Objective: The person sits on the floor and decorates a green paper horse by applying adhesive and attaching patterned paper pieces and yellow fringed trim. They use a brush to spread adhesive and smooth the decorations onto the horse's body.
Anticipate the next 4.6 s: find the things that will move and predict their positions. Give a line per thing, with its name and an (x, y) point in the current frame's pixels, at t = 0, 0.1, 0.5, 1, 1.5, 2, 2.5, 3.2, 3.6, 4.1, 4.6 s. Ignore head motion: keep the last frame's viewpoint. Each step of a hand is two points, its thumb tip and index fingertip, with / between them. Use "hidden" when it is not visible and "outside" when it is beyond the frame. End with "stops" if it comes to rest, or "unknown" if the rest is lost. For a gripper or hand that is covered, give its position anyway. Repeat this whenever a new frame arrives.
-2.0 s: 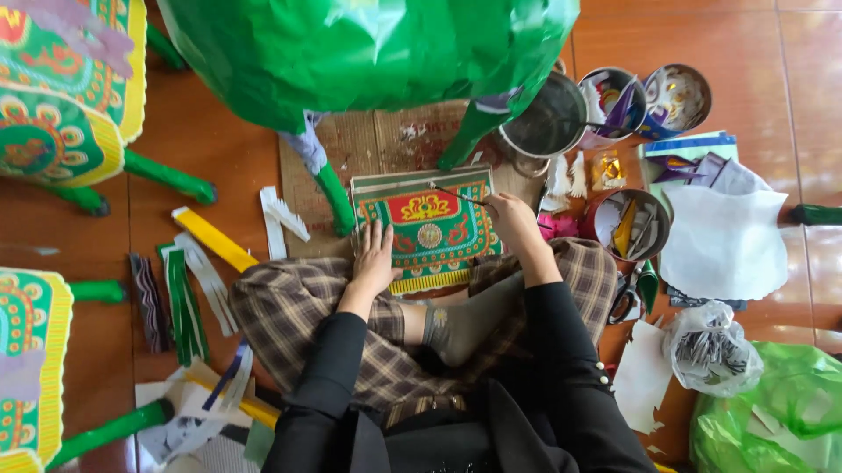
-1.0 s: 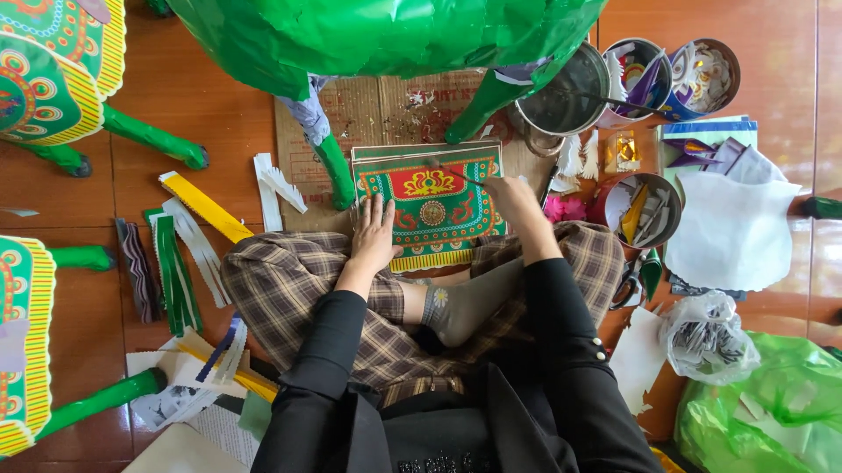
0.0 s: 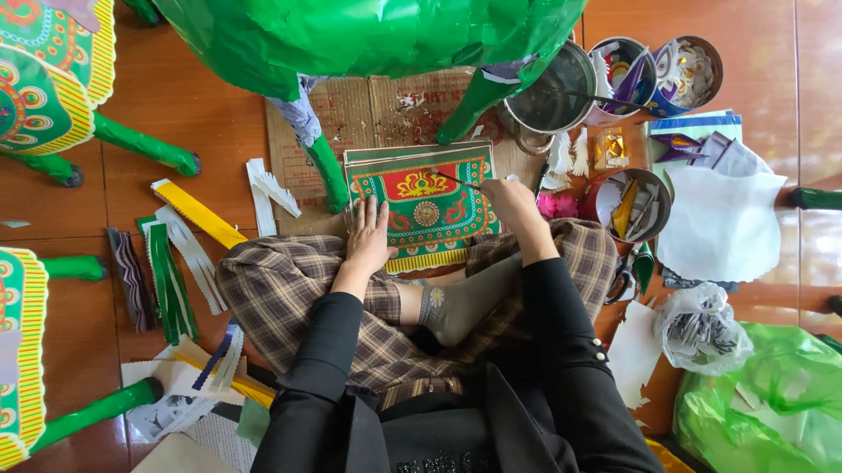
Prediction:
thin glue brush: (459, 181) (461, 194) (446, 235) (502, 209) (562, 99) (545, 106) stops
white fringed paper strip: (261, 197) (261, 197) (261, 197) (261, 197) (261, 197) (261, 197) (261, 197) (261, 197) (261, 197) (249, 207) (218, 213)
left hand: (396, 251)/(384, 203) (396, 251)/(385, 203) (395, 251)/(384, 203) (395, 256)/(386, 203) (394, 251)/(386, 198) (377, 237)/(373, 214) (167, 266)/(159, 270) (242, 170)/(245, 168) (250, 166)/(243, 170) (244, 173)/(244, 171) (203, 178)/(194, 169)
right hand: (481, 190)/(480, 193) (484, 198)/(483, 198) (470, 230)/(470, 231) (522, 207)/(524, 213) (556, 126)/(552, 126) (486, 194)/(484, 194) (466, 214)/(472, 210) (462, 227)/(476, 222) (449, 233)/(463, 227) (445, 231)/(456, 226) (455, 227)/(466, 225)

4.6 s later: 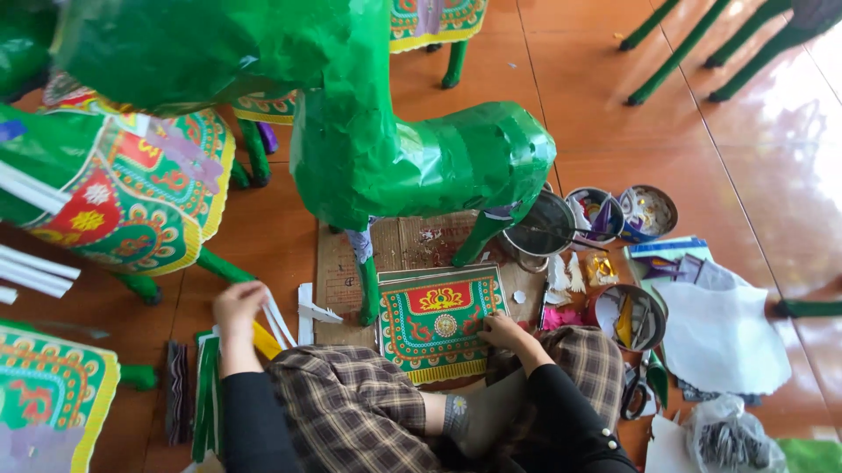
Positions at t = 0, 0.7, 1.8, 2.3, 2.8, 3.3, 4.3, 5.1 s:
white fringed paper strip: (275, 318) (302, 255) (344, 120) (338, 125) (357, 133) stops
left hand: (268, 290)/(261, 283) (288, 182)/(290, 181) (331, 4)/(327, 23) (338, 11)/(334, 25) (298, 101)/(308, 61) (442, 325)/(445, 321) (462, 372)/(463, 364) (465, 369)/(465, 361)
right hand: (476, 335)/(486, 333) (485, 331)/(495, 329) (486, 325)/(501, 330) (486, 324)/(501, 330) (485, 324)/(488, 321) (491, 324)/(499, 327) (632, 319)/(630, 320) (636, 300)/(644, 305)

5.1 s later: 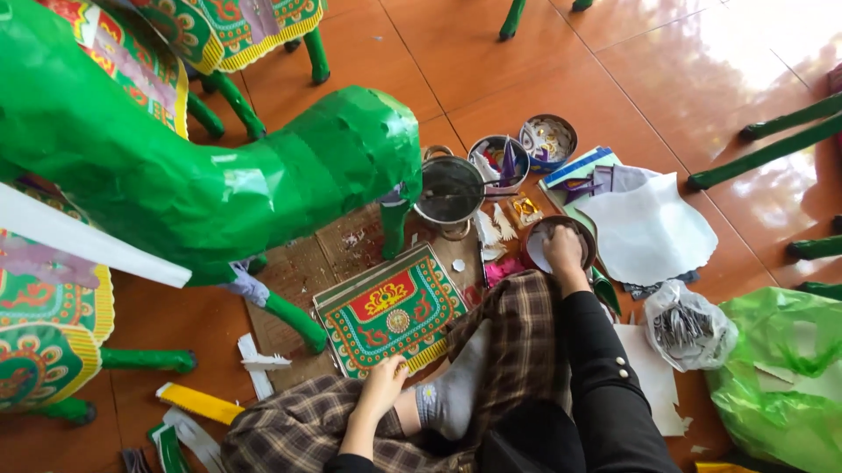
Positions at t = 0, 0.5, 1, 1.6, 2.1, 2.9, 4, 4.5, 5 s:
thin glue brush: (454, 197) (454, 197) (456, 199) (434, 232) (441, 205) (422, 329) (424, 221) (473, 213) (473, 213)
colorful dragon-head paper cutout: hidden (412, 308) (386, 357) (380, 347) (366, 323) (365, 324) (367, 308) (340, 312) (146, 259)
left hand: (406, 367)/(406, 358) (413, 308)/(412, 305) (381, 349)/(384, 342) (377, 346)/(375, 334) (365, 327)/(357, 307) (363, 342)/(356, 310) (373, 328)/(354, 300) (356, 342)/(303, 305) (140, 330)/(85, 337)
right hand: (545, 236)/(555, 237) (416, 303)/(411, 286) (477, 209)/(464, 198) (448, 255)/(440, 244) (457, 254)/(461, 242) (469, 351)/(455, 335) (427, 245)/(412, 234) (347, 325)/(345, 323) (153, 235)/(136, 235)

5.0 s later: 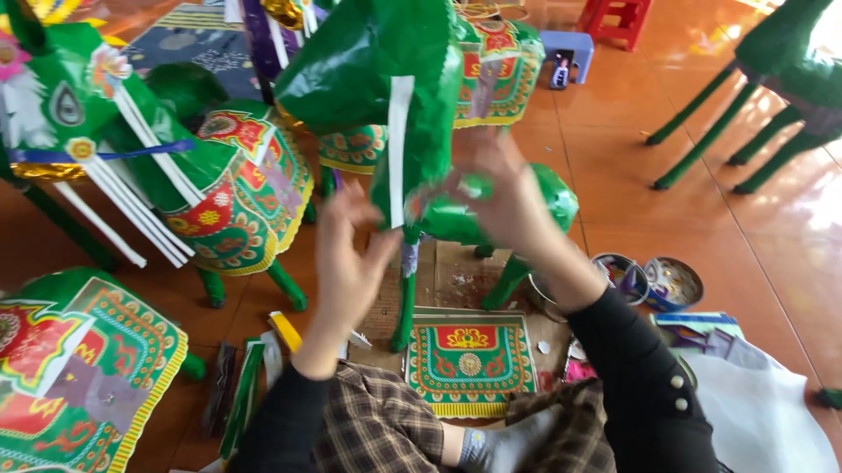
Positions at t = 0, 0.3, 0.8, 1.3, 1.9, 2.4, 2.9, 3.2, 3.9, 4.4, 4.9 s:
colorful dragon-head paper cutout: (432, 194) (409, 95) (406, 87) (401, 87) (408, 87) (411, 87) hidden hidden hidden hidden hidden
stack of gray scalloped paper strips: (218, 388) (218, 388) (218, 388) (218, 388) (218, 388) (218, 388) (218, 388) (218, 388) (216, 377) (221, 374) (224, 372)
left hand: (402, 231)/(380, 218) (417, 120)/(327, 16) (404, 96)/outside (400, 106)/(333, 4) (387, 94)/(338, 10) (387, 105)/(336, 19) (268, 303)/(257, 292) (242, 444)/(236, 444) (217, 420)/(221, 411) (224, 397)/(202, 399) (226, 387)/(213, 392)
right hand: (448, 183)/(449, 177) (423, 81)/(431, 82) (420, 80)/(433, 77) (413, 80)/(454, 42) (426, 79)/outside (450, 59)/(462, 12) (470, 360)/(473, 368) (489, 376)/(490, 374) (487, 383)/(490, 394) (483, 385)/(487, 391) (484, 390)/(486, 393)

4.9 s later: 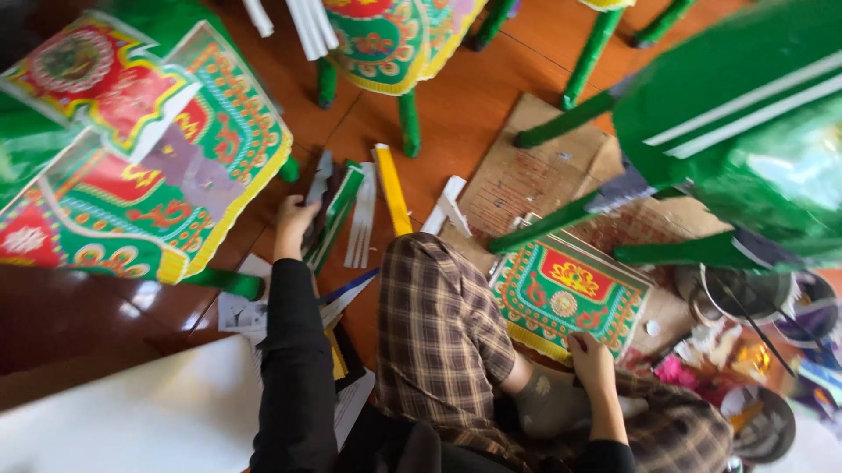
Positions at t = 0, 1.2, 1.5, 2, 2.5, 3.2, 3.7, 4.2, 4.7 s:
stack of gray scalloped paper strips: (318, 184) (590, 323) (587, 319) (559, 309) (492, 248) (459, 195) (472, 184) (469, 199) (469, 199)
single gray scalloped paper strip: hidden hidden hidden hidden (601, 311) (575, 299) (573, 301) (559, 304) (546, 301)
left hand: (317, 201)/(303, 198) (547, 320)/(555, 304) (548, 324)/(556, 306) (549, 314)/(542, 315) (497, 251)/(497, 240) (466, 214)/(448, 196) (469, 208)/(448, 178) (544, 270)/(534, 273) (568, 274)/(565, 265)
right hand: (570, 339)/(568, 339) (592, 327)/(593, 319) (569, 327)/(569, 323) (535, 326)/(548, 328) (587, 319)/(597, 315) (568, 307)/(570, 302) (561, 311)/(576, 286) (552, 315)/(563, 288) (541, 313)/(545, 304)

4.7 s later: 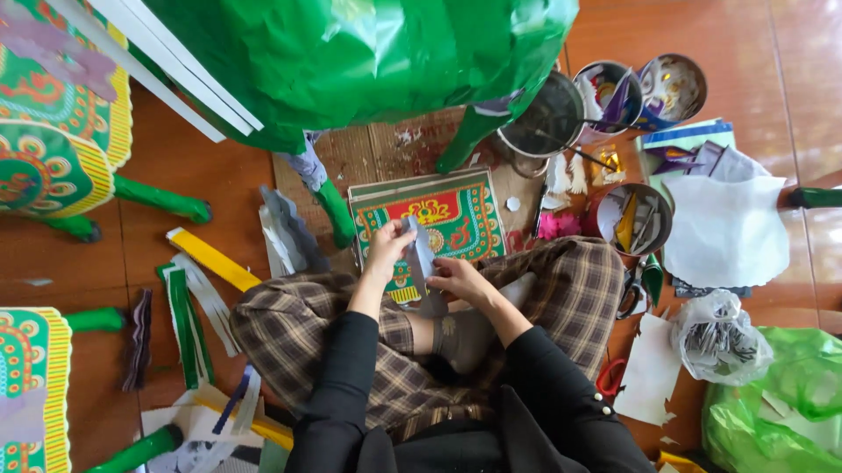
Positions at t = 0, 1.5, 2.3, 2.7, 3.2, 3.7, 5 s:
single gray scalloped paper strip: (422, 265) (435, 245) (424, 239) (417, 229) (425, 238) (425, 238) (452, 196)
green patterned paper saddle with yellow fringe: (429, 236) (429, 236) (429, 236) (429, 236) (429, 236) (423, 240) (455, 206)
left hand: (419, 231)/(414, 225) (445, 246)/(440, 209) (423, 275)/(422, 239) (431, 295)/(436, 271) (413, 280)/(406, 265) (414, 279)/(403, 267) (326, 176)/(331, 184)
right hand: (424, 280)/(427, 265) (440, 267)/(429, 254) (441, 243)/(431, 227) (440, 243)/(422, 223) (468, 209)/(476, 190) (453, 209)/(474, 180) (576, 116)/(569, 120)

